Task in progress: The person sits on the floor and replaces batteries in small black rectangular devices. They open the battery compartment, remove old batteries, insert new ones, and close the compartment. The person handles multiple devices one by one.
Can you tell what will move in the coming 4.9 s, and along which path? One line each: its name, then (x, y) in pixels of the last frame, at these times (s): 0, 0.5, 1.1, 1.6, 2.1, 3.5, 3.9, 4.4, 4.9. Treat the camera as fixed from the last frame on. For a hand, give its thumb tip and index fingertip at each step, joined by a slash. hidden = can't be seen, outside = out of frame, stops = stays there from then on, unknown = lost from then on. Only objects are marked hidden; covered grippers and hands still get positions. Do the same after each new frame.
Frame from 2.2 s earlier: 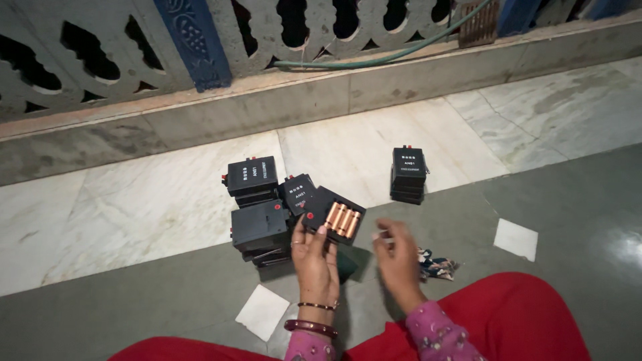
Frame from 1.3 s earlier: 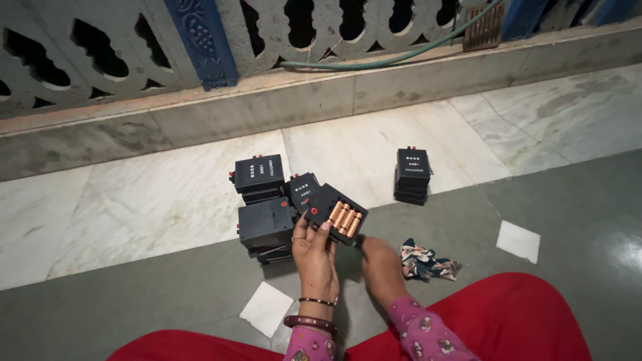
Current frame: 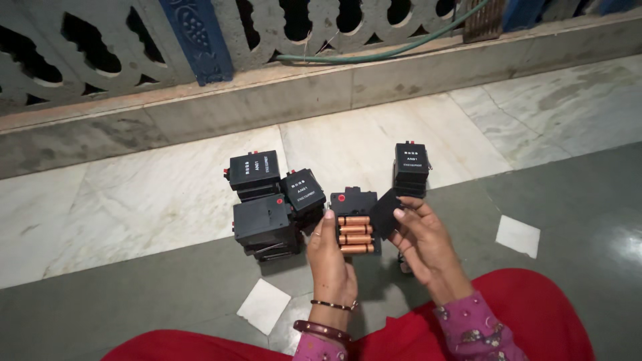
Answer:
black device with copper batteries: (355, 221) (356, 217) (363, 217) (362, 216) (363, 217) (375, 235) (341, 222) (353, 228) (359, 231)
black battery cover: (386, 214) (364, 231) (363, 231) (363, 230) (365, 232) (379, 250) (343, 231) hidden hidden
floral cloth: (406, 263) (406, 263) (406, 263) (406, 263) (406, 263) (395, 213) (354, 258) (369, 244) (384, 224)
left hand: (328, 214)/(349, 215) (327, 209)/(342, 209) (332, 207)/(349, 197) (350, 210)/(351, 192) (352, 215)/(349, 197) (366, 233)/(370, 219) (324, 220)/(327, 204) (335, 219)/(350, 208) (334, 224)/(356, 217)
right hand: (399, 211)/(400, 200) (376, 225)/(377, 211) (371, 228)/(374, 205) (374, 221)/(376, 199) (373, 220)/(376, 199) (399, 221)/(391, 206) (365, 259)/(353, 253) (364, 248)/(364, 241) (376, 226)/(376, 216)

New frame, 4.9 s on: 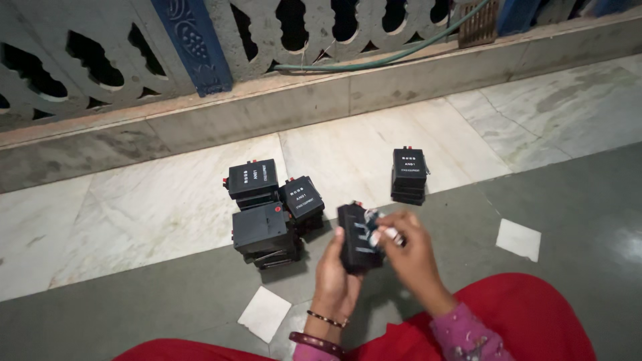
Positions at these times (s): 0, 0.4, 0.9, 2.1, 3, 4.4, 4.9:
black device with copper batteries: (359, 238) (362, 248) (336, 232) (246, 216) (243, 224) (251, 217) (251, 217)
floral cloth: (382, 231) (365, 228) (334, 256) (370, 233) stops
black device with blue batteries: (408, 162) (408, 162) (408, 162) (408, 162) (408, 162) (407, 165) (381, 194)
left hand: (335, 231)/(356, 223) (343, 235)/(362, 231) (317, 226)/(334, 224) (248, 210)/(228, 188) (230, 224)/(220, 216) (351, 218)/(350, 202) (357, 210)/(348, 196)
right hand: (376, 233)/(376, 223) (362, 234)/(359, 223) (340, 266)/(339, 256) (251, 260)/(257, 178) (256, 239)/(268, 203) (395, 181)/(408, 160) (387, 201)/(392, 186)

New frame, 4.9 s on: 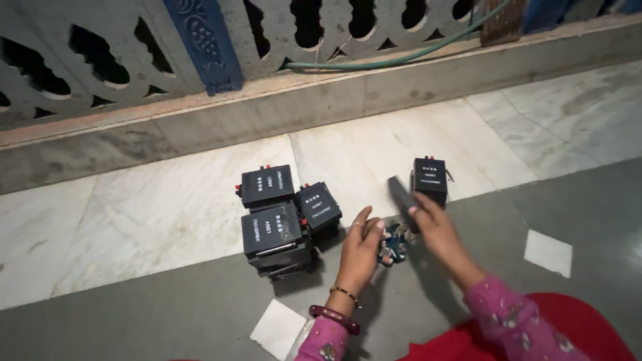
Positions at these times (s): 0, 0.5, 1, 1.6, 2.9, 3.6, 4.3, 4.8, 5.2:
floral cloth: (394, 243) (388, 246) (396, 221) (379, 241) (415, 241) (374, 288) (376, 297) (419, 257) (434, 286)
black device with blue batteries: (403, 201) (363, 223) (359, 216) (370, 231) (387, 258) (369, 250) (349, 246) (376, 252) (375, 250)
black battery cover: hidden hidden hidden hidden hidden hidden (350, 252) (380, 262) (378, 259)
left hand: (381, 220)/(370, 204) (340, 217)/(372, 213) (343, 218)/(355, 206) (352, 225)/(366, 221) (375, 245)/(389, 246) (349, 233)/(376, 240) (316, 233)/(345, 228) (356, 242)/(373, 240) (353, 240)/(369, 236)
right hand: (411, 209)/(416, 193) (392, 236)/(391, 215) (395, 234)/(399, 219) (384, 253)/(377, 235) (410, 238)/(408, 226) (369, 289)/(366, 276) (376, 288)/(376, 279) (416, 244)/(411, 235) (376, 287)/(384, 238)

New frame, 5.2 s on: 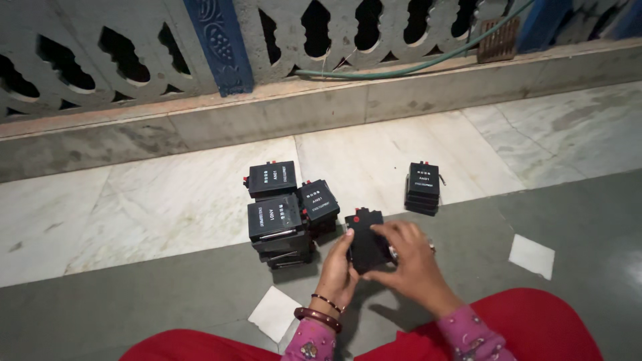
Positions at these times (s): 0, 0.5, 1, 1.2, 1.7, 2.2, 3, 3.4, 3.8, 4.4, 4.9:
floral cloth: (413, 250) (427, 247) (422, 250) (414, 252) (394, 239) (398, 252) stops
black device with blue batteries: (368, 240) (375, 241) (372, 244) (364, 237) (346, 222) (350, 220) (363, 228) (369, 229) (369, 233) (341, 251) (348, 252)
black battery cover: (370, 250) (376, 251) (375, 256) (372, 252) (384, 242) (367, 262) (367, 269) stops
blue AA battery: hidden hidden hidden (364, 235) (345, 219) (349, 218) (364, 228) (372, 230) (374, 234) (381, 242) (379, 251)
blue AA battery: hidden hidden hidden hidden (348, 226) (353, 226) (369, 234) (374, 237) (376, 241) (346, 253) (352, 255)
blue AA battery: hidden hidden hidden hidden (351, 233) (356, 233) (370, 242) (373, 244) (362, 251) (349, 260) (354, 262)
blue AA battery: hidden hidden hidden hidden (354, 240) (359, 241) (366, 251) (368, 253) (361, 259) (352, 266) (358, 268)
left hand: (348, 232)/(363, 230) (360, 232)/(373, 226) (361, 235)/(372, 229) (346, 231)/(357, 227) (323, 221)/(337, 214) (326, 223)/(338, 219) (343, 231)/(354, 215) (354, 233)/(362, 220) (357, 234)/(365, 223) (327, 246)/(335, 239) (330, 249)/(339, 243)
right hand: (368, 274)/(377, 229) (373, 270)/(382, 228) (369, 270)/(382, 234) (365, 270)/(381, 233) (395, 244)/(402, 240) (380, 263)/(378, 254) (362, 233)/(384, 206) (365, 234)/(392, 205) (367, 237)/(391, 210) (382, 237)/(385, 227) (386, 255)/(386, 245)

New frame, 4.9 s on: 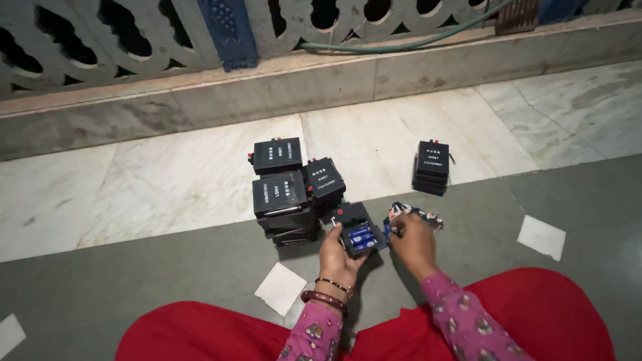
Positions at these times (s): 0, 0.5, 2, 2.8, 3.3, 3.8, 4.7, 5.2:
black device with blue batteries: (356, 229) (365, 214) (357, 212) (353, 222) (361, 212) (375, 212) (359, 213) (353, 221)
blue AA battery: (360, 233) (367, 218) (364, 218) (389, 231) hidden hidden hidden (392, 233)
blue AA battery: (362, 239) (369, 227) (364, 229) (362, 233) (368, 224) (379, 224) (389, 221) (393, 220)
blue AA battery: (365, 245) (372, 235) (367, 236) (366, 239) (370, 231) (383, 231) (369, 236) (362, 238)
left hand: (338, 226)/(347, 220) (340, 214)/(350, 210) (358, 223)/(344, 212) (351, 232)/(336, 223) (352, 230)/(343, 208) (365, 231)/(357, 203) (355, 230)/(346, 211) (349, 235)/(339, 216)
right hand: (394, 233)/(395, 223) (397, 214)/(384, 212) (376, 227)/(372, 210) (395, 236)/(394, 224) (387, 224)/(383, 212) (372, 233)/(393, 210) (366, 234)/(367, 223) (393, 218)/(397, 216)

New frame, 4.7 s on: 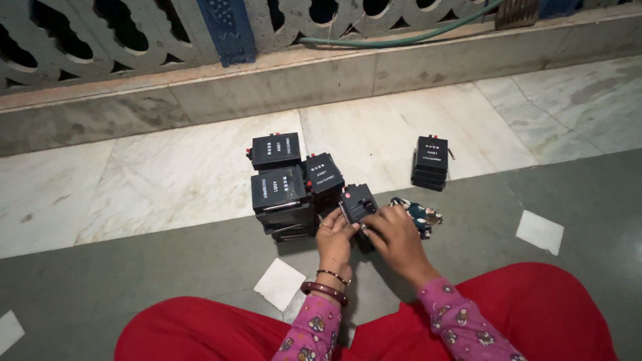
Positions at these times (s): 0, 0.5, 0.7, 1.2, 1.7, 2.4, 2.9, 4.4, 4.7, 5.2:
black device with blue batteries: (359, 209) (353, 217) (352, 217) (356, 215) (371, 170) (395, 117) (406, 107) (388, 115) (372, 129) (359, 139)
blue AA battery: (388, 217) (393, 216) (392, 218) (392, 224) (404, 221) stops
blue AA battery: (369, 232) (362, 234) (362, 234) (365, 233) (381, 194) (398, 146) (413, 128) hidden (394, 144) (381, 177)
left hand: (355, 226)/(346, 207) (349, 231)/(339, 212) (347, 233)/(339, 216) (350, 232)/(341, 213) (360, 193)/(352, 170) (383, 133)/(371, 112) (391, 127)/(391, 107) (407, 122)/(370, 116) (377, 141)/(361, 139) (359, 148)/(344, 141)
right hand: (367, 230)/(368, 219) (393, 214)/(397, 212) (389, 218)/(393, 212) (392, 211)/(392, 206) (388, 195)/(395, 170) (414, 146)/(423, 114) (425, 131)/(430, 106) (403, 141)/(410, 114) (395, 151)/(392, 137) (389, 180)/(388, 174)

